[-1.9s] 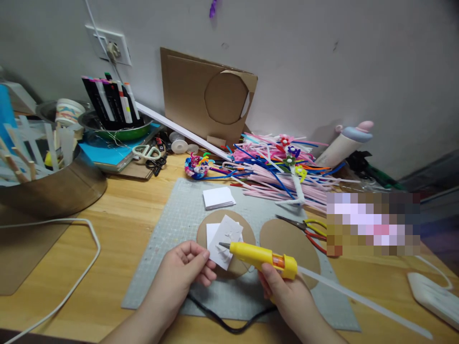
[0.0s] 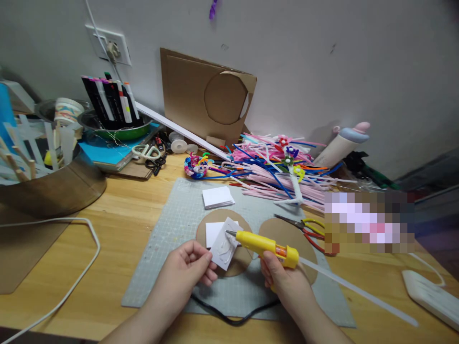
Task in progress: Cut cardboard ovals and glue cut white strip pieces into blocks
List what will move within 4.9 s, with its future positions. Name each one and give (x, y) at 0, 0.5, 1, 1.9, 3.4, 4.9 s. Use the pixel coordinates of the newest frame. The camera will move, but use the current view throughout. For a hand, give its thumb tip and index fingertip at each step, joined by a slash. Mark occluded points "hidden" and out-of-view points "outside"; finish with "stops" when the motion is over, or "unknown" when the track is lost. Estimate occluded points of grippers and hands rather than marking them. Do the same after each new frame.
yellow hot glue gun: (267, 248) (270, 256) (273, 245) (295, 244) (313, 257) (313, 257)
white rectangular piece: (225, 243) (223, 242) (224, 242) (200, 224) (269, 293) (247, 231)
white layered block: (214, 234) (214, 234) (214, 234) (214, 234) (214, 234) (222, 229)
left hand: (218, 251)/(209, 259) (215, 251)/(207, 260) (217, 254)/(207, 262) (191, 237)/(185, 246) (235, 276)/(229, 294) (228, 239)/(227, 213)
right hand: (262, 249)/(267, 272) (260, 259)/(264, 269) (269, 244)/(261, 257) (293, 246)/(280, 247) (301, 315)/(261, 272) (242, 246)/(243, 218)

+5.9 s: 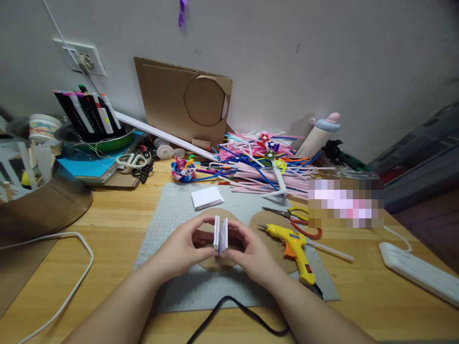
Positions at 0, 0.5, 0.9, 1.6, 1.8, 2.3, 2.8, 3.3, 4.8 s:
white rectangular piece: (225, 235) (223, 233) (222, 233) (221, 234) (220, 233) (217, 234) (215, 239) (213, 240) (222, 239)
left hand: (220, 253)/(221, 222) (221, 255)/(222, 223) (220, 255)/(222, 223) (222, 257)/(223, 224) (223, 256)/(222, 225) (220, 254)/(220, 220) (215, 246)/(216, 222) (216, 238)/(213, 237) (215, 240)/(217, 240)
right hand: (219, 256)/(219, 222) (217, 255)/(217, 222) (217, 254)/(218, 222) (216, 253)/(216, 223) (216, 253)/(215, 225) (230, 237)/(235, 211) (227, 245)/(227, 238) (227, 237)/(227, 244) unknown

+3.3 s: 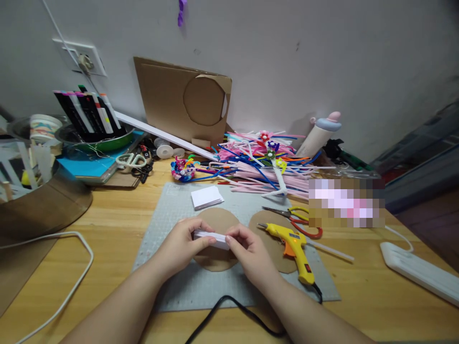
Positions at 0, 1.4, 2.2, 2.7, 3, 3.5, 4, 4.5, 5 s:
white rectangular piece: (212, 240) (221, 238) (221, 235) (227, 228) (225, 231) (223, 240) stops
white layered block: (212, 237) (221, 235) (221, 233) (227, 227) (225, 231) (223, 240) stops
left hand: (215, 238)/(212, 236) (214, 240)/(216, 239) (216, 241)/(220, 239) (221, 243)/(220, 222) (225, 250)/(223, 224) (225, 263)/(227, 233) (221, 262)/(227, 235) (222, 264)/(227, 235) (218, 251)/(222, 231)

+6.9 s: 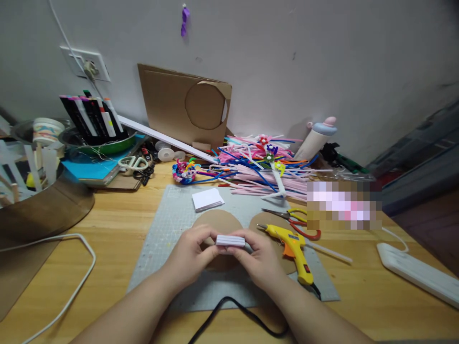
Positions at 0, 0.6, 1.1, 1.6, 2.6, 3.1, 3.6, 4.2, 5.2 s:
yellow hot glue gun: (293, 243) (293, 243) (293, 243) (293, 243) (290, 240) (287, 236) (287, 235) (287, 235) (298, 235)
white rectangular piece: (230, 241) (226, 232) (223, 239) (211, 228) (214, 224) (214, 224) (214, 224) (209, 204) (209, 203)
white layered block: (230, 241) (226, 232) (223, 239) (211, 229) (214, 225) (214, 225) (214, 225) (208, 205) (209, 205)
white rectangular piece: (207, 199) (207, 199) (207, 199) (207, 199) (213, 195) (206, 193) (203, 191) (227, 218) (225, 238)
stack of white rectangular pieces: (208, 201) (208, 201) (208, 201) (208, 201) (214, 197) (208, 195) (204, 192) (229, 220) (226, 241)
left hand: (224, 245)/(224, 245) (212, 238)/(213, 234) (220, 242)/(218, 243) (209, 225)/(207, 214) (214, 206)/(210, 186) (209, 202)/(205, 189) (208, 202)/(203, 190) (222, 225)/(218, 212) (228, 264)/(225, 233)
right hand: (228, 248)/(225, 242) (238, 234)/(240, 221) (227, 244)/(222, 240) (237, 232)/(240, 215) (290, 251)/(298, 257) (288, 248)/(295, 254) (287, 246)/(295, 252) (287, 245)/(294, 250) (300, 248)/(293, 246)

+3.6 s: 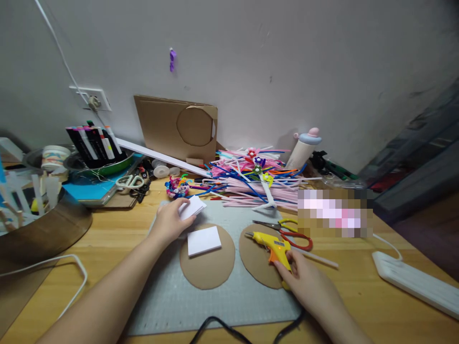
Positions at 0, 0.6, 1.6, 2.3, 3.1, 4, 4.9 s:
yellow hot glue gun: (276, 248) (276, 248) (281, 249) (269, 222) (253, 234) (253, 243) (253, 239)
white rectangular piece: (204, 240) (197, 220) (189, 221) stops
white layered block: (204, 241) (197, 221) (188, 222) stops
white rectangular piece: (192, 207) (214, 234) (213, 254) (199, 221) (210, 241) (213, 242) (209, 238)
stack of white rectangular pieces: (193, 208) (215, 236) (212, 257) (206, 257) stops
left hand: (197, 218)/(193, 206) (209, 241)/(206, 227) (215, 280)/(213, 248) (194, 218)/(203, 214) (201, 233)/(219, 231) (207, 240)/(217, 227) (204, 236)/(215, 225)
right hand: (276, 259)/(285, 265) (276, 258)/(285, 264) (283, 262)/(279, 260) (267, 225)/(256, 232) (248, 235)/(240, 245) (248, 247)/(244, 255) (244, 239)/(244, 241)

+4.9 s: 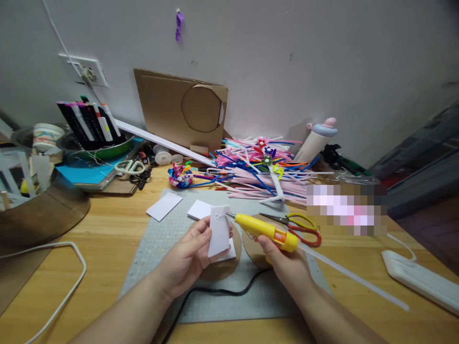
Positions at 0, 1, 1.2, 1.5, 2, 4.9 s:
white rectangular piece: (219, 230) (216, 225) (212, 220) (213, 220) (221, 229) (206, 211)
left hand: (213, 227)/(224, 216) (212, 226)/(218, 217) (205, 219)/(214, 211) (203, 219)/(218, 216) (214, 226)/(228, 223) (202, 216)/(207, 200)
right hand: (258, 233)/(256, 235) (253, 234)/(252, 236) (253, 236)/(250, 233) (259, 235)/(244, 242) (252, 236)/(249, 251) unknown

